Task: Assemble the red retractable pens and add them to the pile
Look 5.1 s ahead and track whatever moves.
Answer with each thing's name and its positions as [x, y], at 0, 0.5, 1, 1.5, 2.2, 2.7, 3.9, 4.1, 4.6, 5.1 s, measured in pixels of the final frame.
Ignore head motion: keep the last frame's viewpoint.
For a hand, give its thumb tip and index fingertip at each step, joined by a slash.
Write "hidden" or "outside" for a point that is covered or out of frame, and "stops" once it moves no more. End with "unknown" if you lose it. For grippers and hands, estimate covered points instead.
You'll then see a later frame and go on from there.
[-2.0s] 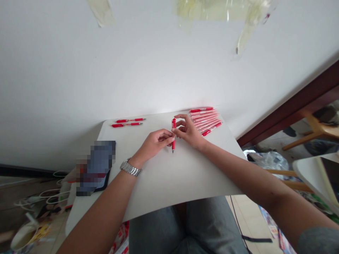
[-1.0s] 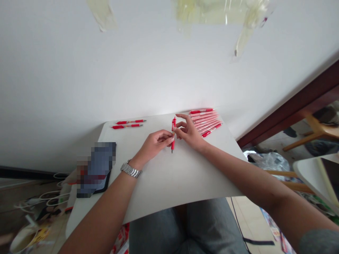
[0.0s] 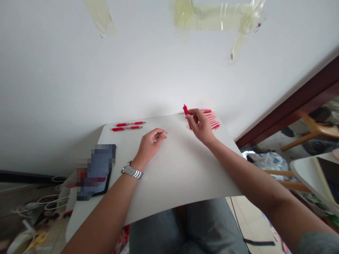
red retractable pen: [188, 117] [196, 111] [199, 113] stops
red retractable pen with clear barrel: [127, 128] [127, 128] [127, 128] [127, 128] [127, 128] [127, 128] [127, 128] [126, 130] [126, 132] [133, 123]
left hand: [166, 133]/[166, 135] [166, 133]/[167, 135] [166, 134]/[167, 135] [166, 134]/[167, 135] [162, 132]/[162, 134] [159, 131]/[160, 133] [135, 131]/[139, 126] [134, 131]/[137, 126] [135, 131]/[139, 128] [136, 121]/[136, 117]
right hand: [187, 115]/[186, 115] [196, 112]/[193, 112] [201, 114]/[196, 112] [202, 114]/[197, 113] [184, 124]/[185, 125] [174, 136]/[177, 138] stops

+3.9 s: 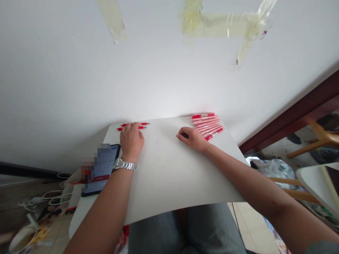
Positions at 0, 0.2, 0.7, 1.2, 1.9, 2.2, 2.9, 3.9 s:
red retractable pen with clear barrel: [131, 128] [131, 130] [131, 132] [138, 123] [167, 132] [171, 134] [175, 134] [176, 134]
left hand: [139, 132]/[143, 127] [139, 132]/[142, 127] [139, 131]/[143, 129] [141, 122]/[141, 118] [160, 126]/[157, 125] [165, 130]/[163, 128] [163, 129]/[166, 124] [166, 131]/[168, 127]
right hand: [177, 137]/[181, 139] [177, 137]/[181, 139] [177, 137]/[181, 139] [177, 136]/[181, 139] [177, 132]/[178, 134] [173, 139]/[173, 137] [175, 135]/[173, 140] [175, 136]/[173, 136]

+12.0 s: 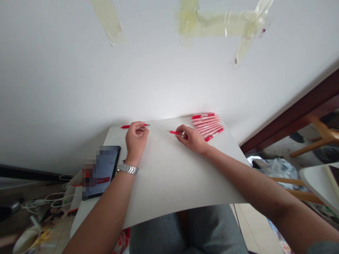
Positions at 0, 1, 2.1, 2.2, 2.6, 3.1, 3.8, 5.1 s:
small metal pen spring: [168, 131] [168, 131] [167, 132] [167, 133] [167, 132] [158, 128] [143, 128] [150, 132]
left hand: [147, 129]/[145, 125] [148, 133]/[147, 130] [168, 134]/[167, 132] [168, 134]/[167, 133] [167, 133]/[166, 132] [159, 129]/[157, 129] [143, 128]/[143, 128] [143, 130]/[147, 128]

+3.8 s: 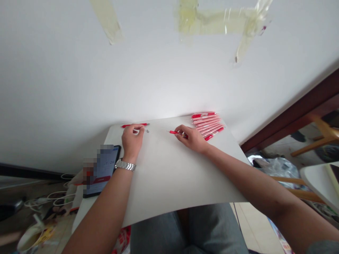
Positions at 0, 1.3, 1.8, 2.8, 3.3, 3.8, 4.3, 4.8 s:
small metal pen spring: [144, 128] [150, 132] hidden hidden hidden hidden hidden hidden
red rubber pen grip: [173, 132] [172, 132] [172, 132] [170, 132] [158, 128] [157, 130] [159, 131] [159, 137]
left hand: [143, 127]/[143, 127] [143, 129]/[147, 127] [166, 132]/[166, 129] [168, 134]/[166, 132] [156, 128]/[153, 126] [156, 127]/[153, 126] [161, 133]/[163, 129] [164, 136]/[164, 136]

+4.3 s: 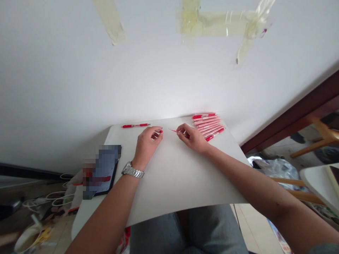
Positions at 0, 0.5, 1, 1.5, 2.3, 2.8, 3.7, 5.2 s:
red rubber pen grip: [160, 132] [159, 137] [164, 138] [162, 134] [156, 131] stops
red ink refill: [175, 131] [175, 131] [175, 131] [175, 131] [175, 132] [175, 132] [175, 132] [167, 131]
left hand: [162, 133]/[163, 129] [165, 136]/[165, 136] [162, 142]/[168, 133] [162, 139]/[163, 133] [156, 134]/[156, 129] [156, 135]/[156, 130] [163, 133]/[163, 129] [159, 128]/[158, 129]

